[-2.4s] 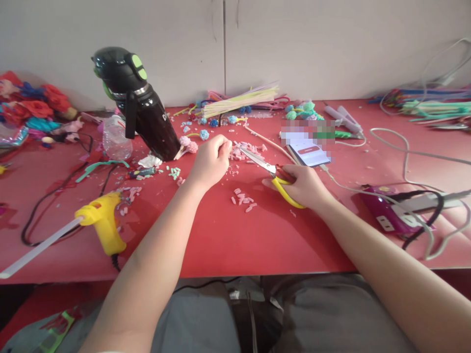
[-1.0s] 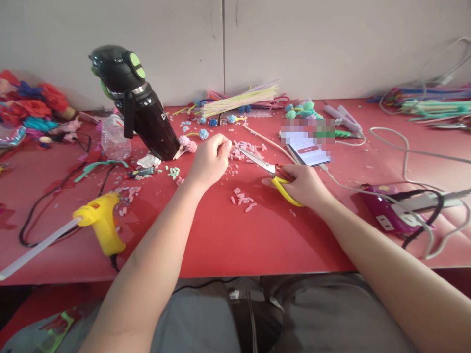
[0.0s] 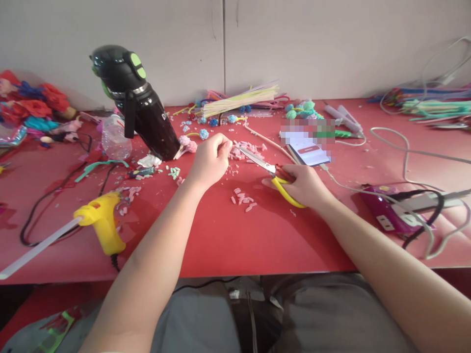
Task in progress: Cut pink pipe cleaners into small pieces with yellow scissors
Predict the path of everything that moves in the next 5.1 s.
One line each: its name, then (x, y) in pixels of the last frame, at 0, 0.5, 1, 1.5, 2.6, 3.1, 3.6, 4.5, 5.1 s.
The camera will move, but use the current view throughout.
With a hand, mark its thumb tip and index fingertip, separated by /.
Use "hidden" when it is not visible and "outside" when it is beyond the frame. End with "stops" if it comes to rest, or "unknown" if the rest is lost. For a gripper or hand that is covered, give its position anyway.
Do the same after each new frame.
left hand: (229, 143)/(226, 154) (228, 144)/(226, 154) (227, 144)/(227, 154) (225, 140)/(220, 154) (249, 172)/(231, 182) (233, 159)/(240, 157) (230, 156)/(236, 155) (228, 143)/(229, 152) (230, 146)/(231, 152)
right hand: (260, 181)/(294, 181) (261, 178)/(295, 180) (260, 180)/(295, 180) (260, 180)/(293, 181) (261, 177)/(293, 179) (264, 171)/(297, 175) (263, 173)/(296, 175) (260, 180)/(292, 180) (259, 181)/(290, 181)

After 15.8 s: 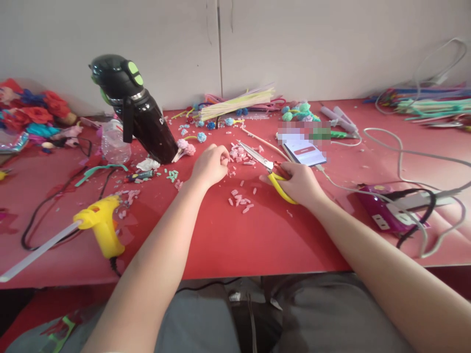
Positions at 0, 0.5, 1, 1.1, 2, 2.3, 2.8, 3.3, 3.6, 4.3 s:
left hand: (222, 161)/(228, 161) (230, 157)/(228, 159) (229, 159)/(231, 159) (229, 158)/(230, 159) (230, 151)/(231, 147) (224, 146)/(224, 155) (225, 144)/(221, 159) stops

